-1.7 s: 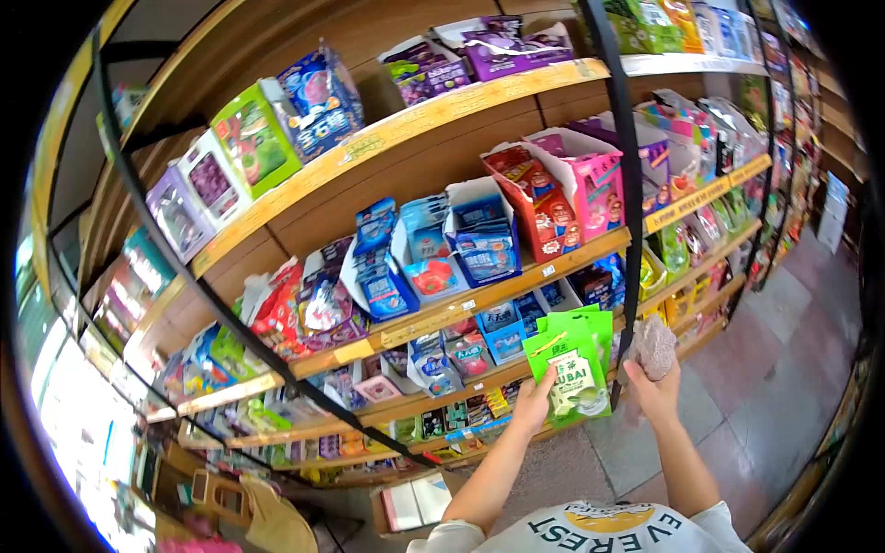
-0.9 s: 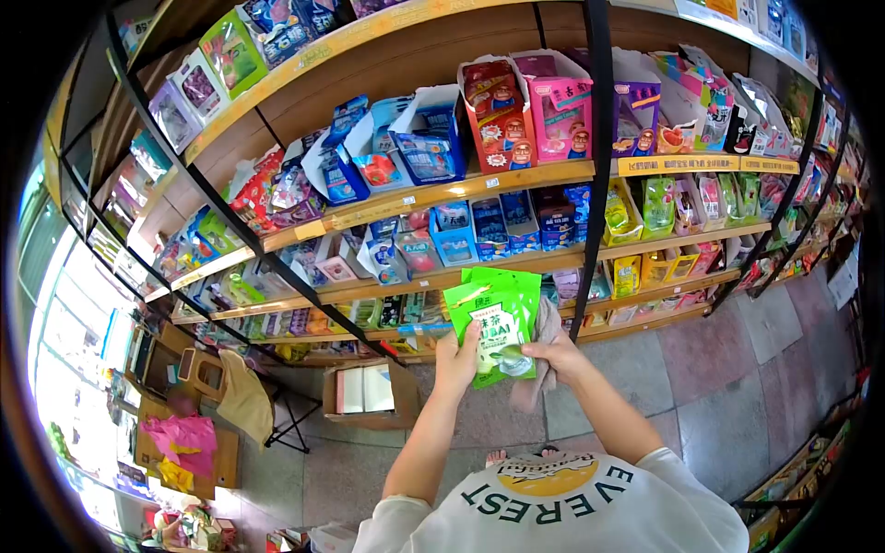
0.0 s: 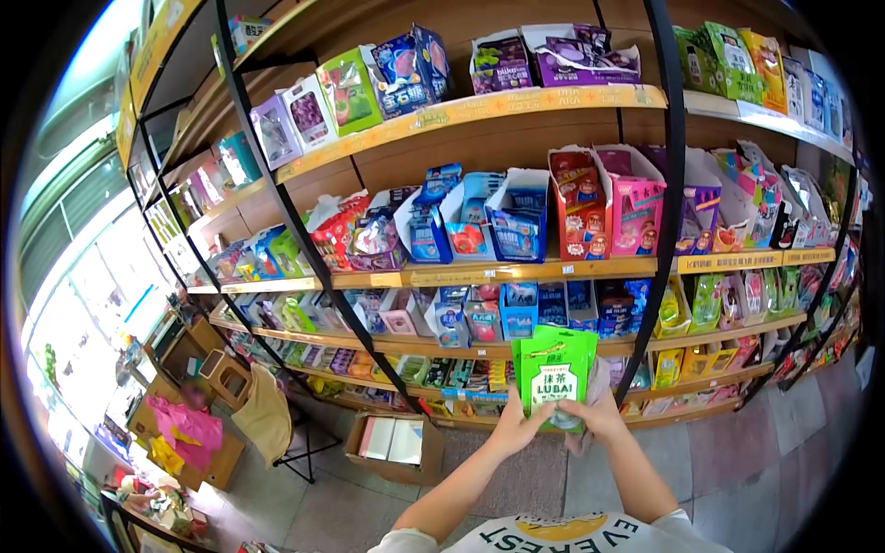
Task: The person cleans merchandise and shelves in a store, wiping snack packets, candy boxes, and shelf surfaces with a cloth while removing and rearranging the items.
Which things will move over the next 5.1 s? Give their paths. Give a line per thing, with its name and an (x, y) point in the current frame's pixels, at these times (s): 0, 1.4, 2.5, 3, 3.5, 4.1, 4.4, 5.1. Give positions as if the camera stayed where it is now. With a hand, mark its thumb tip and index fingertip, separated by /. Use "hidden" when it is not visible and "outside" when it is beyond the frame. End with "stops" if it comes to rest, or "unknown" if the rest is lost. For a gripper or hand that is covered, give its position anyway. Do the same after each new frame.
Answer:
stack of green Lubai matcha packets: (556, 377) (671, 372) (589, 10) (583, 30) outside (658, 9) outside (571, 22)
grey-pink cleaning cloth: (596, 387) (716, 375) (736, 317) (742, 303) (799, 253) (807, 116) (752, 83) (739, 94)
left hand: (551, 403)/(536, 378) (672, 402)/(665, 383) (603, 26)/(590, 20) (590, 33)/(583, 33) (656, 21)/(632, 2) (673, 32)/(648, 11) (602, 10)/outside (589, 40)/(562, 22)
right hand: (562, 403)/(575, 366) (689, 394)/(702, 359) (729, 320)/(739, 303) (736, 304)/(743, 292) (801, 251)/(795, 240) (792, 91)/(797, 74) (726, 36)/(740, 21) (733, 50)/(738, 39)

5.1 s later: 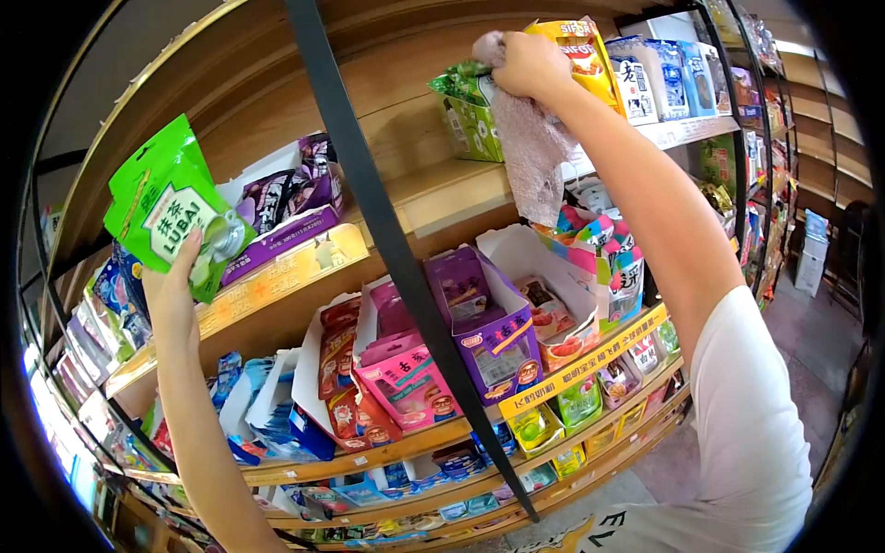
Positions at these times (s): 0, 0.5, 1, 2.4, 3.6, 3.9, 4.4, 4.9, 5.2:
stack of green Lubai matcha packets: (173, 214) (226, 340) (488, 434) (581, 437) (601, 389) (604, 379) (608, 392) stops
grey-pink cleaning cloth: (530, 138) (708, 295) (751, 394) (720, 406) (691, 451) (679, 421) (689, 410) stops
green floral jasmine candy packet: (473, 86) (700, 161) (712, 354) (685, 364) (637, 377) (643, 378) (649, 384) stops
left hand: (195, 232)/(176, 212) (244, 376)/(231, 343) (495, 462)/(491, 431) (573, 456)/(562, 427) (612, 411)/(611, 412) (623, 411)/(617, 416) (626, 420)/(621, 430) (629, 426)/(625, 433) (627, 428)/(623, 434)
right hand: (504, 70)/(514, 47) (704, 134)/(698, 111) (736, 329)/(722, 312) (711, 348)/(698, 339) (683, 440)/(689, 424) (689, 405)/(684, 399) (684, 383)/(676, 369) stops

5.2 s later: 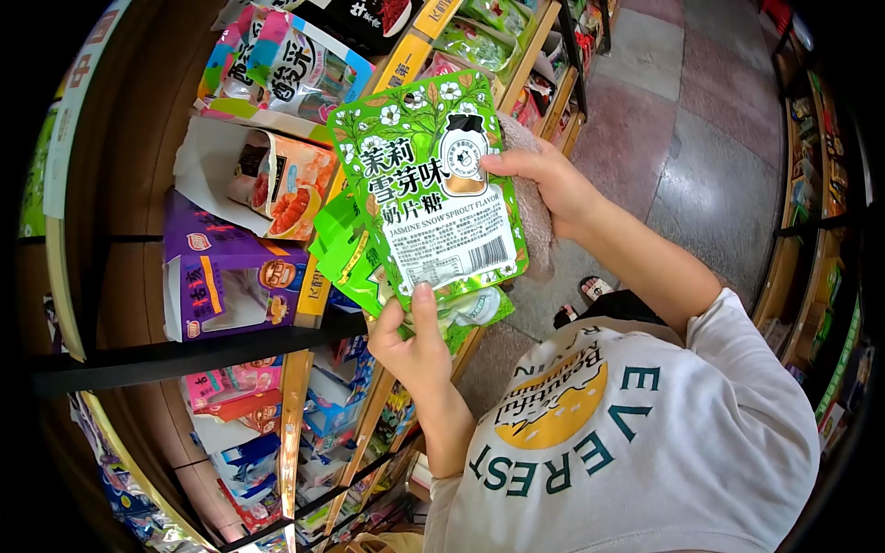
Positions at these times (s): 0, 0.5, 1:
stack of green Lubai matcha packets: (355, 257) (363, 198) (325, 203)
grey-pink cleaning cloth: (531, 200) (469, 191) (543, 210)
green floral jasmine candy packet: (429, 188) (407, 223) (414, 214)
left hand: (417, 286)/(423, 289) (455, 254)/(427, 233) (367, 239)/(405, 231)
right hand: (485, 163)/(460, 140) (464, 232)/(453, 161) (526, 223)/(520, 181)

